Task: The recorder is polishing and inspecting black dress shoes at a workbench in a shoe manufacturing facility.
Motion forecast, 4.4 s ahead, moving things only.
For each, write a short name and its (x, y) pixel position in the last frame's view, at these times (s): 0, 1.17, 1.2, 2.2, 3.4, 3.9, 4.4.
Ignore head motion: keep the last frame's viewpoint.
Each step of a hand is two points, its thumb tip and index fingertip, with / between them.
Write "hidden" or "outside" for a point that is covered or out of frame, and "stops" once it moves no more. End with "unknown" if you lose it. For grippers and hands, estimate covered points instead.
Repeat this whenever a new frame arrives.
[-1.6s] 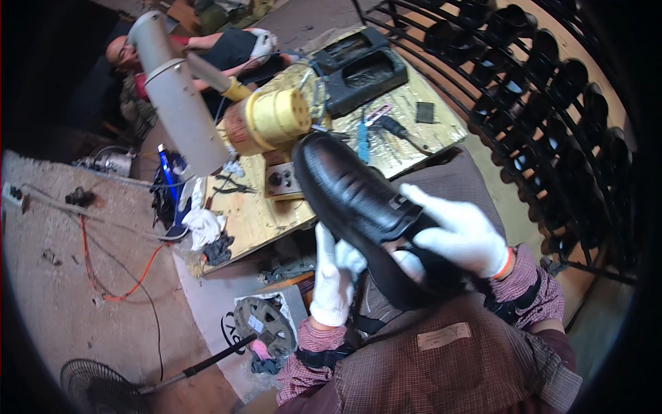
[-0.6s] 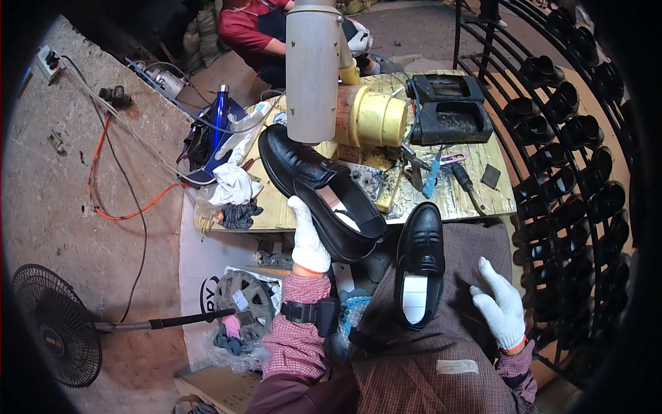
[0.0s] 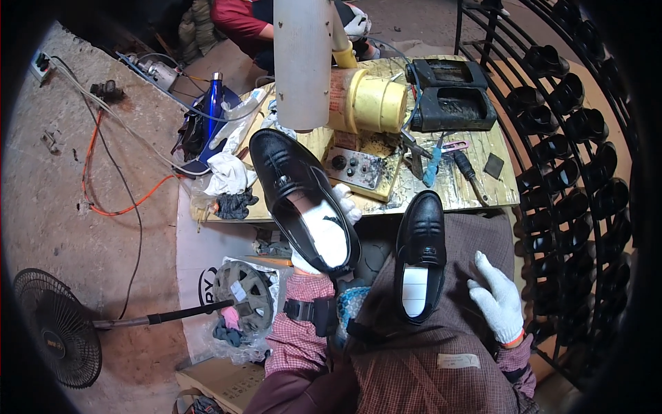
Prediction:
black leather loafer: (420, 256) (421, 253) (421, 254) (455, 246) stops
black leather loafer: (304, 202) (339, 224) (341, 226) (404, 281) (419, 277) (407, 256) (410, 255)
black-bristled shoe brush: (469, 173) (469, 173) (469, 173) (470, 169) (471, 192) (475, 114) (471, 63)
left hand: (298, 202)/(329, 186) (311, 246)/(337, 229) (316, 250)/(337, 230) (388, 286)/(401, 268) (407, 300)/(412, 261) (400, 279)/(398, 245) (407, 269)/(402, 243)
right hand: (475, 292)/(480, 255) (433, 325)/(432, 306) (434, 328)/(434, 308) (481, 183)/(480, 156) (497, 206)/(484, 172) (474, 85)/(473, 76) (484, 84)/(482, 70)

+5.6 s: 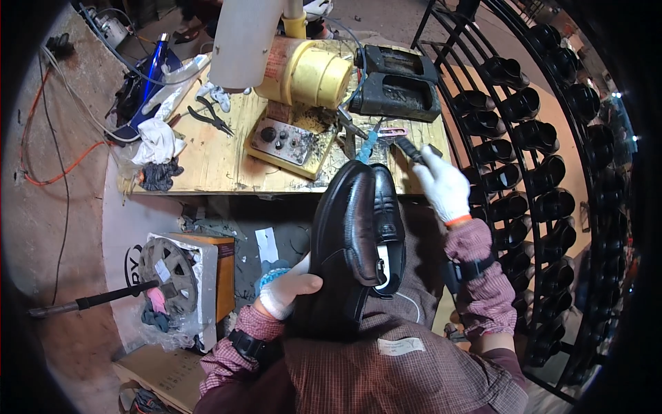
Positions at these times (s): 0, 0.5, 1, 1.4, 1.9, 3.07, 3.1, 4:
black leather loafer: (388, 228) (374, 231) (390, 223) (398, 205) (391, 206) hidden hidden (452, 163)
black leather loafer: (341, 248) (310, 234) (303, 245) (335, 193) hidden (349, 241) (352, 242) (314, 221)
black-bristled shoe brush: (413, 154) (402, 162) hidden hidden hidden (388, 191) (400, 184) (407, 168)
left hand: (322, 279)/(339, 246) (288, 247)/(332, 246) (314, 237)/(330, 235) (325, 207)/(346, 202) (349, 214)/(364, 218) (309, 249)/(339, 236) (313, 252)/(344, 240) (268, 229)/(321, 223)
right hand: (415, 169)/(422, 149) (393, 309)/(382, 282) (403, 312)/(410, 304) (419, 313)/(423, 298) (408, 322)/(411, 308) (409, 205)/(429, 168) (410, 209)/(429, 172) (387, 278)/(417, 235)

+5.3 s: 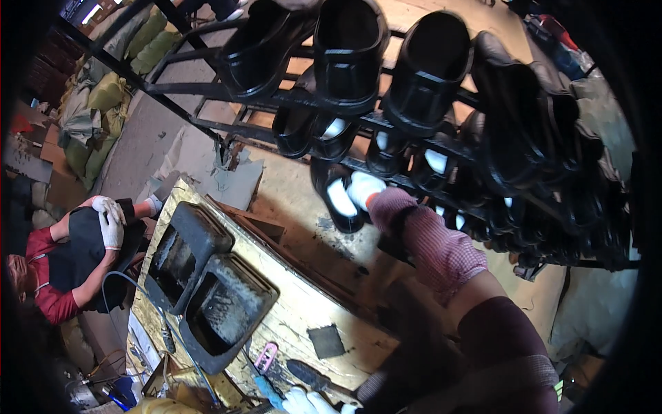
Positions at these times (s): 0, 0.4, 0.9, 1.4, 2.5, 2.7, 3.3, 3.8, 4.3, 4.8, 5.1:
black leather loafer: (336, 195) (331, 172) (331, 172) (331, 172) hidden hidden hidden hidden hidden hidden hidden
black leather loafer: hidden hidden (559, 245) (543, 266) outside outside outside outside outside outside outside
black leather loafer: hidden hidden hidden (566, 270) outside outside outside outside outside outside outside
left hand: (343, 392)/(305, 378) (336, 391)/(302, 378) (325, 404)/(301, 384) outside/(331, 412) outside outside outside outside outside outside outside
right hand: (350, 190)/(355, 185) (367, 226)/(362, 200) (553, 268)/(573, 240) (533, 290)/(539, 280) outside outside outside outside outside outside outside/(395, 403)

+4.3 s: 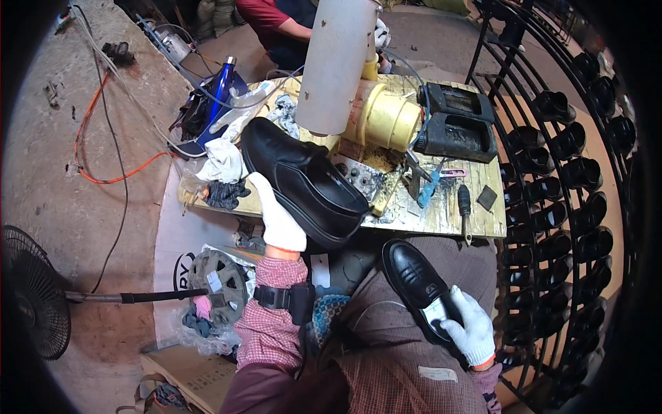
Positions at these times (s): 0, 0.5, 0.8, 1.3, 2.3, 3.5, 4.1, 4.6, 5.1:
black leather loafer: (304, 182) (275, 195) (317, 253) (378, 263) (412, 315) (391, 286) (388, 286) (391, 288) (382, 283)
black leather loafer: (423, 290) (421, 288) (422, 289) (463, 294) hidden hidden (470, 296) stops
black-bristled shoe brush: (464, 208) (464, 208) (464, 208) (464, 208) (464, 208) (469, 257) (484, 250) (475, 264) (473, 254)
left hand: (253, 172)/(293, 154) (229, 195)/(269, 166) (282, 251)/(334, 234) (327, 260)/(377, 249) (416, 320)/(440, 284) (365, 309)/(376, 272) (377, 315)/(390, 276) (386, 310)/(400, 271) (362, 306)/(377, 272)
right hand: (445, 325)/(457, 289) (446, 323)/(458, 284) (449, 315)/(459, 280) (480, 332)/(488, 301) (487, 277)/(475, 240) (458, 291)/(466, 262) (475, 288)/(488, 251) (473, 299)/(492, 253) (480, 283)/(489, 242)

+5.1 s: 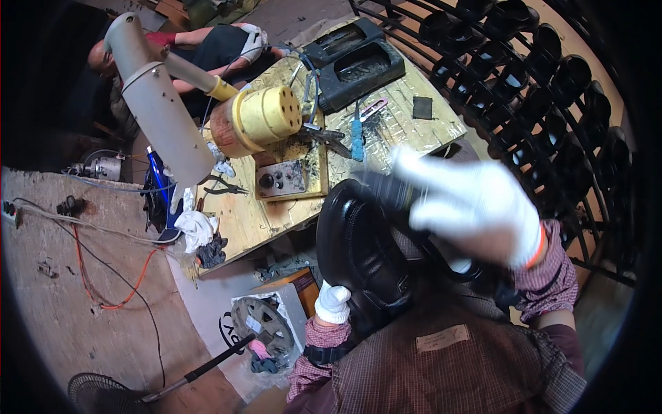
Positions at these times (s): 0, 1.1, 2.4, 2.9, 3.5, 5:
black leather loafer: (362, 254) (401, 207) (394, 225) (397, 221) (398, 218) (594, 255)
black leather loafer: (434, 248) (434, 248) (236, 238) (231, 213) (205, 212) (579, 229)
black-bristled shoe brush: (393, 191) (409, 136) stops
left hand: (348, 287)/(356, 244) (324, 251)/(317, 224) (238, 255)/(268, 212) (235, 216)/(257, 184) (204, 225)/(210, 196) (403, 173)/(400, 168)
right hand: (428, 213)/(412, 165) (448, 232)/(439, 180) (432, 285)/(404, 271) (428, 286)/(406, 270) (430, 283)/(408, 270) (568, 245)/(573, 246)

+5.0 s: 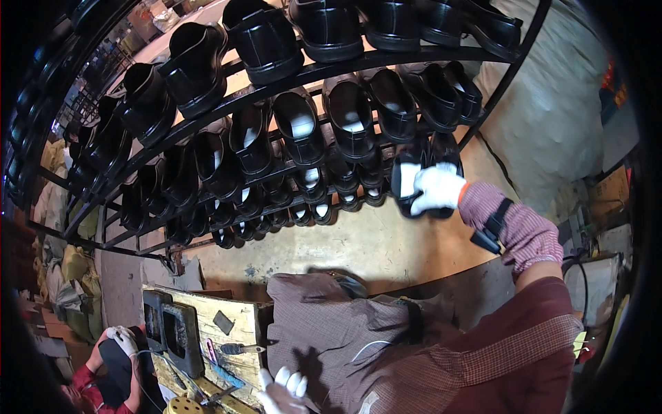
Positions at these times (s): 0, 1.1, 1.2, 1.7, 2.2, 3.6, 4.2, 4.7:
black leather loafer: hidden (343, 251) (321, 304) outside outside outside outside outside
black leather loafer: hidden (388, 247) (385, 288) (316, 387) (322, 377) stops
black-bristled shoe brush: (239, 349) (239, 349) (239, 349) (239, 349) (239, 349) outside (230, 351) (234, 351)
left hand: (258, 380)/(263, 362) outside/(269, 402) outside/(277, 403) outside outside outside outside outside
right hand: (415, 210)/(422, 194) (348, 252)/(354, 246) (348, 302)/(346, 295) (349, 412)/outside (322, 376)/(293, 369) outside (244, 340)/(222, 332) (311, 356)/(280, 342)

